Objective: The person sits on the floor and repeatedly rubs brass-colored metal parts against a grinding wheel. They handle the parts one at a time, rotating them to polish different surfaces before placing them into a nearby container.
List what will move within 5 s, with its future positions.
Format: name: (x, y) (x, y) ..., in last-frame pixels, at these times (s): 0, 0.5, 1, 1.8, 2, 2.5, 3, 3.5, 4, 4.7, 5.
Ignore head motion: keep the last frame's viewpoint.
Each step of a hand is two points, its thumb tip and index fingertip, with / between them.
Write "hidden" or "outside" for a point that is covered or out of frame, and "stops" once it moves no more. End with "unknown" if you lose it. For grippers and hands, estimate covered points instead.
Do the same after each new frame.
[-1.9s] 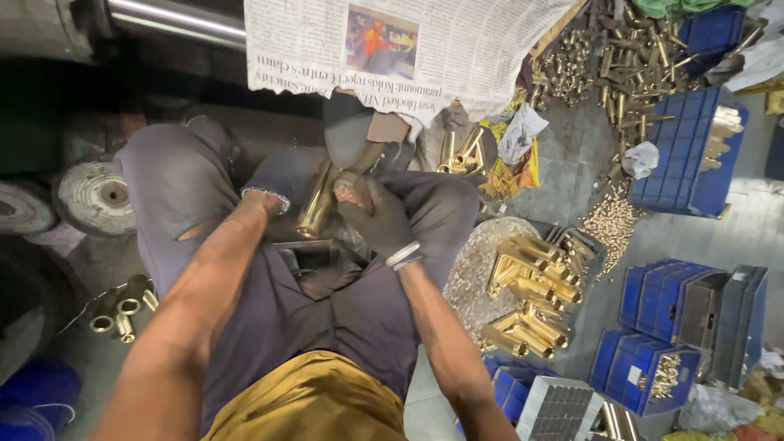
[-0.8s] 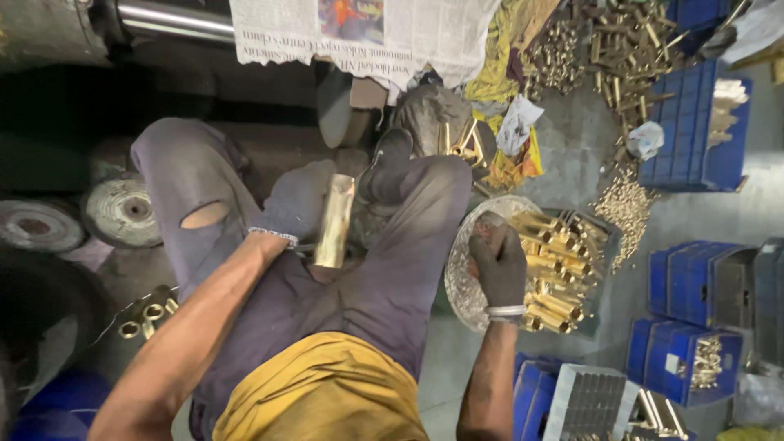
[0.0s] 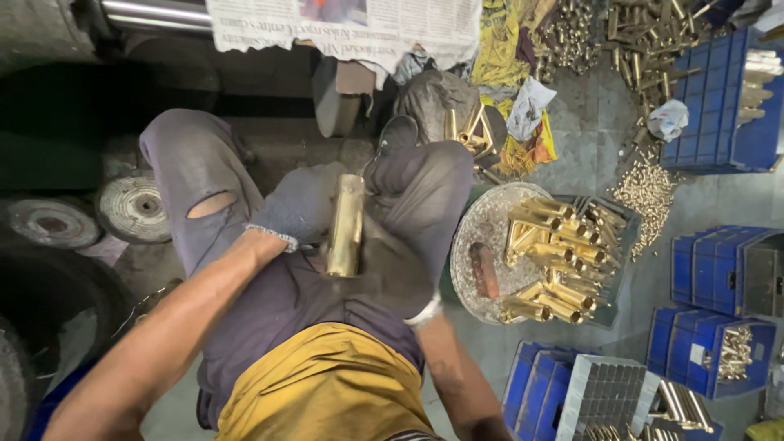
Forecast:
brass faucet body: (345, 227) (333, 185) (343, 173) (343, 162) (348, 172) (344, 161) (342, 165) (344, 157) (348, 215) (342, 209) (339, 169)
left hand: (341, 192)/(340, 179) (330, 171)/(330, 165) (331, 157)/(334, 150) (328, 159)/(328, 155) (326, 164)/(328, 158) (320, 154)/(323, 151) (320, 160)/(324, 154) (322, 148)/(323, 147) (329, 186)/(330, 178) (347, 182)/(346, 170) (341, 154)/(346, 151)
right hand: (351, 270)/(340, 228) (358, 182)/(328, 181) (336, 192)/(326, 182) (337, 180)/(322, 164) (339, 194)/(327, 184) (333, 174)/(323, 156) (334, 182)/(320, 168) (332, 168)/(325, 149) (349, 236)/(340, 188) (359, 223)/(344, 181) (360, 165)/(336, 160)

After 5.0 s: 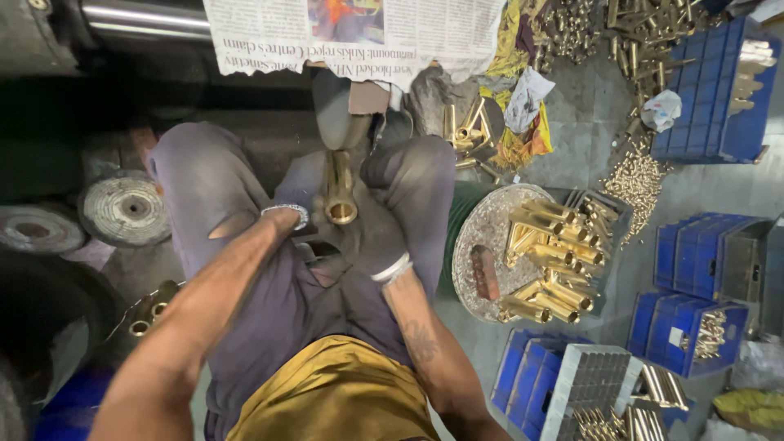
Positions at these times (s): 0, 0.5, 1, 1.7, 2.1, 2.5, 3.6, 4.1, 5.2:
brass faucet body: (338, 190) (344, 184) (344, 190) (347, 178) (343, 214) (369, 284) (336, 211) (336, 179) (331, 175)
left hand: (340, 171)/(344, 167) (333, 163)/(332, 161) (347, 180)/(342, 171) (339, 169)/(335, 163) (335, 185)/(331, 178) (374, 237)/(366, 230) (360, 263)/(342, 234) (362, 209)/(334, 208) (364, 196)/(336, 194)
right hand: (361, 189)/(336, 183) (335, 198)/(321, 183) (337, 216)/(324, 207) (325, 177)/(335, 163) (336, 224)/(334, 206) (385, 259)/(382, 228) (326, 213)/(320, 199) (325, 211)/(323, 196) (326, 212)/(328, 204)

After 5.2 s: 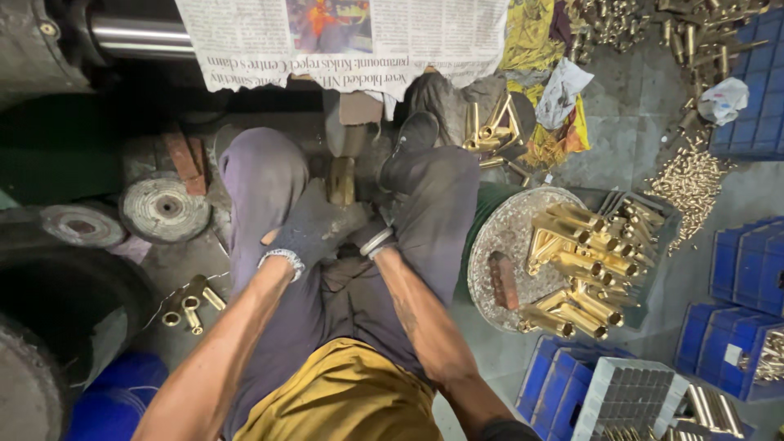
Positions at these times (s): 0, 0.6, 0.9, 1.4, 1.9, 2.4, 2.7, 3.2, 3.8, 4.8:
brass faucet body: (342, 183) (345, 186) (346, 185) (350, 208) (361, 318) (342, 303) (329, 273) (289, 205) (308, 209) (320, 202)
reddish-brown polishing compound bar: (503, 281) (503, 281) (503, 281) (503, 281) (503, 281) (503, 281) (503, 281) (489, 277) (488, 277) (349, 205)
left hand: (364, 208)/(338, 205) (369, 187)/(351, 188) (370, 183)/(361, 189) (362, 246)/(350, 234) (375, 362)/(331, 288) (357, 359)/(323, 291) (332, 314)/(319, 268) (294, 239)/(291, 226) (309, 242)/(298, 237) (329, 237)/(326, 214)
right hand: (342, 218)/(344, 210) (341, 217)/(339, 211) (345, 226)/(346, 220) (345, 220)/(342, 213) (329, 275)/(342, 258) (359, 247)/(335, 234) (395, 252)/(411, 222) (482, 289)/(498, 279) (464, 290)/(501, 260) (344, 216)/(355, 184)

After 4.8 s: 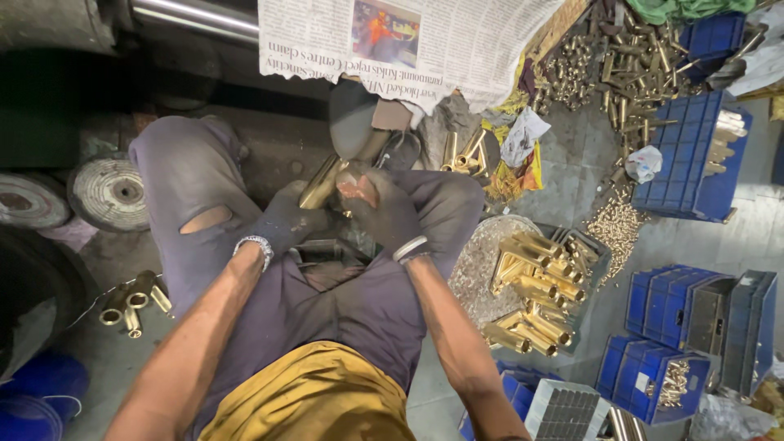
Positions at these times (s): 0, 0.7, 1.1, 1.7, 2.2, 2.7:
brass faucet body: (321, 185) (321, 191) (328, 208) (344, 241) (331, 196) (333, 187)
reddish-brown polishing compound bar: (356, 189) (362, 187) (489, 250) (489, 293) stops
left hand: (326, 220)/(324, 199) (328, 223)/(321, 203) (330, 248)/(320, 212) (356, 285)/(342, 248) (362, 237)/(337, 236) (349, 225)/(353, 218)
right hand: (349, 199)/(362, 171) (352, 194)/(372, 170) (480, 246)/(504, 231) (395, 250)/(417, 213) (322, 218)/(322, 212) (349, 197)/(332, 189)

